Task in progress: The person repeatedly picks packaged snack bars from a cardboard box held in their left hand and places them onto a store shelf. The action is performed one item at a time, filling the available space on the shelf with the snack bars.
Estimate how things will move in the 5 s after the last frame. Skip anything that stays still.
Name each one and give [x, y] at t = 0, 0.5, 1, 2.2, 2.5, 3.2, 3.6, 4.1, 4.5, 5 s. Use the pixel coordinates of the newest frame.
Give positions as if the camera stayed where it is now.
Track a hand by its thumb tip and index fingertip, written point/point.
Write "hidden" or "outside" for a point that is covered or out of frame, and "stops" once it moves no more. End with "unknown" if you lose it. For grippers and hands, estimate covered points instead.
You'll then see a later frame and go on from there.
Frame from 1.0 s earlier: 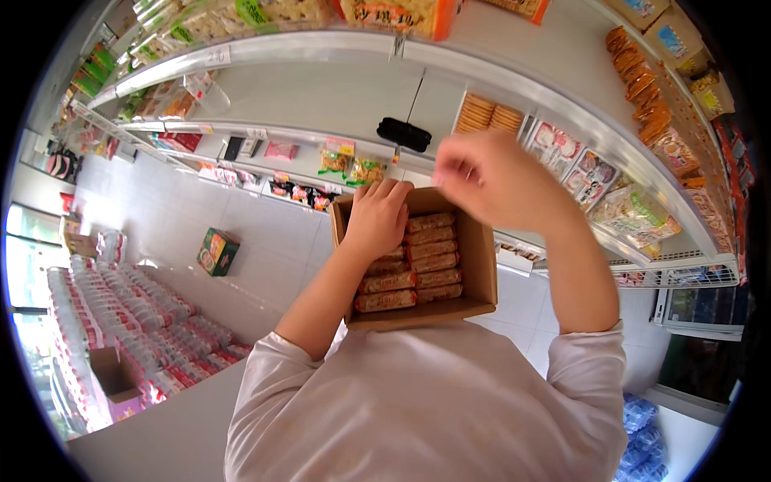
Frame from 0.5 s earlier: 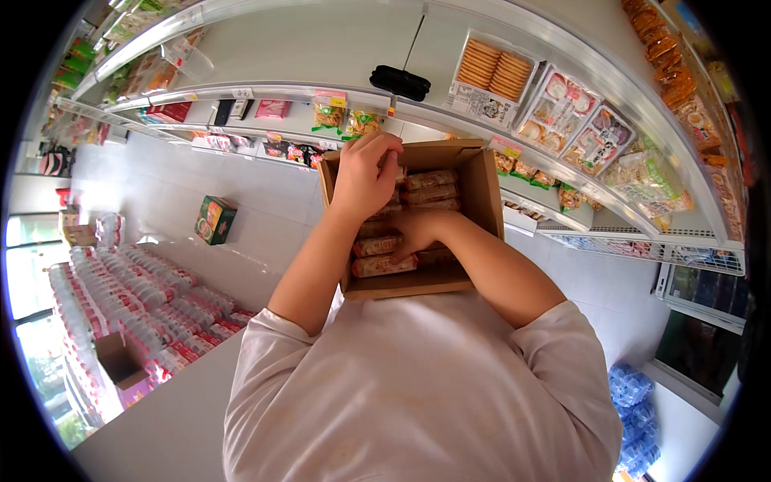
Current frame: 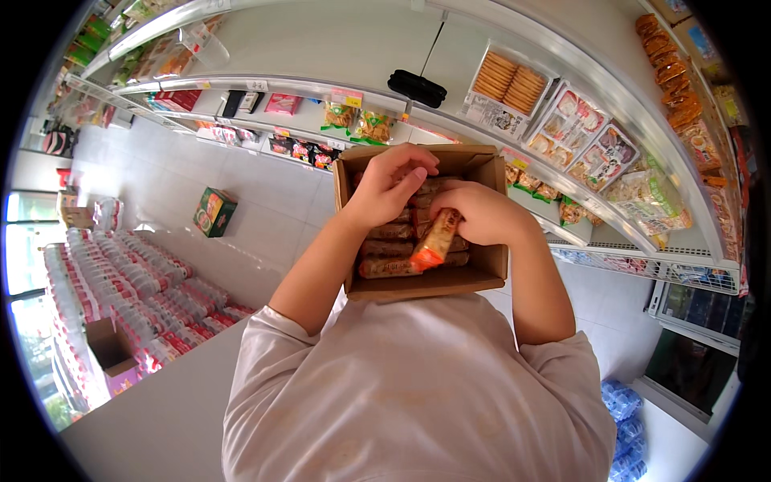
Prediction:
orange-edged sachima snack pack: [437, 239] [446, 170] [445, 178] [442, 182] [438, 178] [443, 180] [445, 181] [444, 183] [585, 29] outside
left hand: [423, 173]/[434, 165] [421, 158]/[424, 146] [401, 148]/[414, 150] [386, 153]/[397, 164] [387, 138]/[402, 163] [393, 143]/[391, 163] [393, 141]/[400, 166] [390, 144]/[393, 166] [399, 150]/[398, 146] [406, 155]/[407, 150]
right hand: [457, 225]/[438, 217] [496, 171]/[477, 158] [499, 174]/[470, 167] [503, 161]/[480, 180] [488, 179]/[486, 192] [494, 184]/[489, 197] [499, 187]/[495, 193] [468, 194]/[477, 170] [599, 80]/[619, 57] outside

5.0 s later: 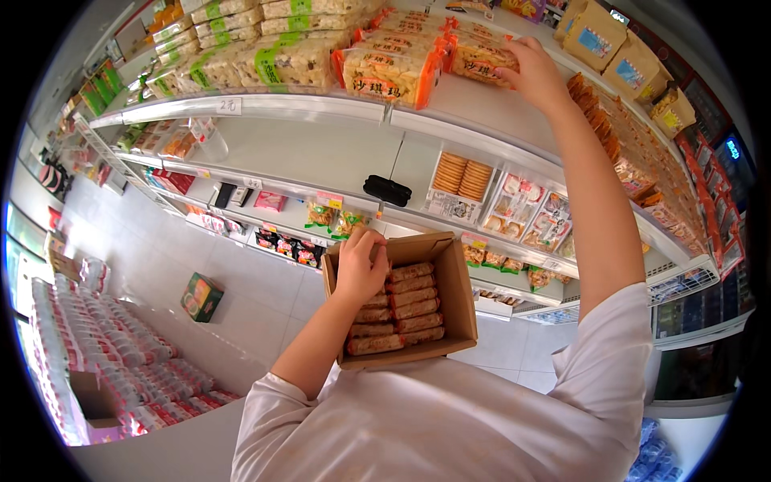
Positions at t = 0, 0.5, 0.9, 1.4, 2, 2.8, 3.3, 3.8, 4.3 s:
orange-edged sachima snack pack: [375, 345] [375, 343] [375, 342] [373, 341] [383, 350] [408, 301] [418, 281] [420, 282] [416, 277]
left hand: [381, 249]/[382, 244] [382, 248]/[382, 243] [383, 247]/[383, 244] [381, 244]/[381, 241] [388, 258]/[390, 254] [395, 261]/[409, 264] [381, 244]/[393, 257] [387, 253]/[384, 267] [377, 244]/[381, 260]
right hand: [502, 66]/[503, 44] [491, 67]/[482, 41] [492, 68]/[486, 31] [388, 321]/[393, 312] [393, 360]/[380, 343] [439, 287]/[435, 265] [455, 277]/[439, 277] [456, 277]/[451, 275] [459, 268]/[451, 276]

